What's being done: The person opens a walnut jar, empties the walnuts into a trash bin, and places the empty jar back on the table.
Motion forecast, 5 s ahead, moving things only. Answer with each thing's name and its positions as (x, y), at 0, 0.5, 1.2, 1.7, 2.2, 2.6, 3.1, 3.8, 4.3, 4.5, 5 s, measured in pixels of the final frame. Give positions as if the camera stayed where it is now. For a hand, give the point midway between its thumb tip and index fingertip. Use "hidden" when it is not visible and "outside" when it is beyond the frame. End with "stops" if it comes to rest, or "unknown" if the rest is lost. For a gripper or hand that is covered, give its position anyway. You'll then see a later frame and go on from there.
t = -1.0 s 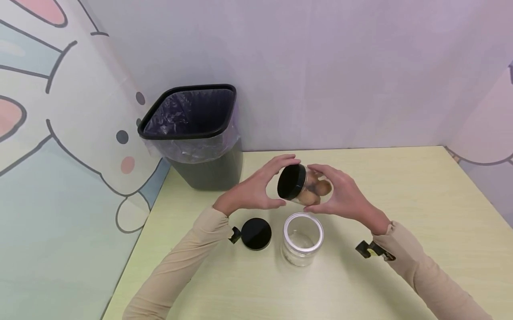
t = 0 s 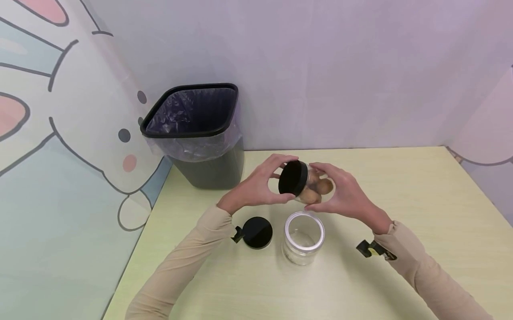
black round jar lid: (293, 180) (293, 178) (294, 179) (294, 180) (290, 176) (284, 176) (277, 177) (274, 179) (270, 180) stops
left hand: (297, 180) (297, 176) (295, 184) (299, 182) (295, 175) (289, 175) (283, 176) (280, 179) (278, 180) stops
right hand: (310, 189) (310, 188) (312, 188) (312, 189) (313, 188) (314, 188) (315, 188) (320, 186) stops

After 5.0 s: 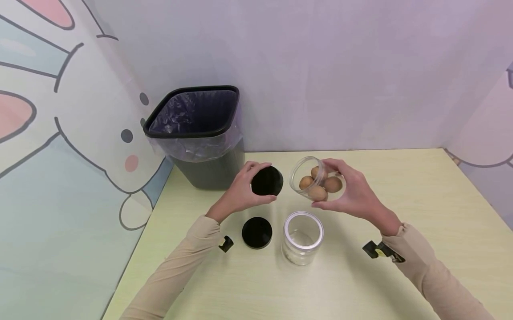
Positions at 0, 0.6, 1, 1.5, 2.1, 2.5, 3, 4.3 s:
black round jar lid: (267, 182) (264, 185) (264, 188) (264, 191) (265, 193) (265, 195) (265, 198) (263, 202)
left hand: (274, 182) (271, 184) (271, 188) (271, 192) (271, 195) (270, 197) (271, 199) (264, 193)

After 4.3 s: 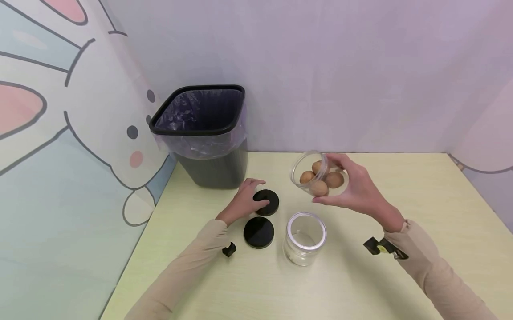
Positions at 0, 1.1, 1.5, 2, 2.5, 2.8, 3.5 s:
clear plastic jar: (318, 174) (316, 156) (311, 147) (307, 133) (294, 121) (286, 114) (275, 105)
bunch of brown walnuts: (321, 179) (319, 160) (314, 152) (311, 139) (300, 127) (292, 120) (281, 110)
left hand: (267, 193) (240, 174) (220, 169) (199, 160) (174, 146) (159, 134) (153, 121)
right hand: (322, 181) (321, 162) (316, 153) (312, 138) (300, 126) (292, 119) (279, 110)

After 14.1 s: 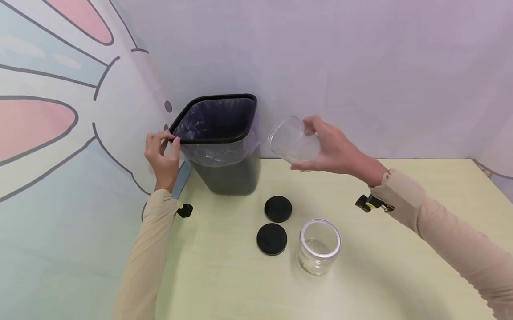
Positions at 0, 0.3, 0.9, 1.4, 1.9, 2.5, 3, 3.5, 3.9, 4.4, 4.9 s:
clear plastic jar: (293, 142) (299, 146) (306, 153) (312, 157) (318, 165) (317, 174) (316, 180) (316, 185) (317, 191) (317, 198) (319, 201)
right hand: (299, 148) (303, 151) (309, 158) (317, 162) (321, 169) (320, 178) (318, 184) (319, 189) (319, 194) (320, 202) (322, 205)

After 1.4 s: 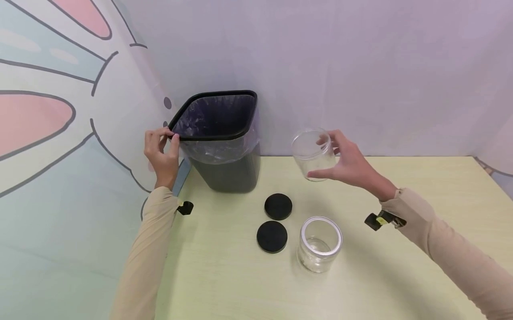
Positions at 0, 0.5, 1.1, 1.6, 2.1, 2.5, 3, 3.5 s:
clear plastic jar: (313, 155) (319, 162) (318, 172) (317, 178) (317, 183) (317, 189) (318, 196) (319, 199)
right hand: (318, 159) (322, 167) (321, 176) (319, 182) (320, 187) (320, 192) (320, 200) (322, 203)

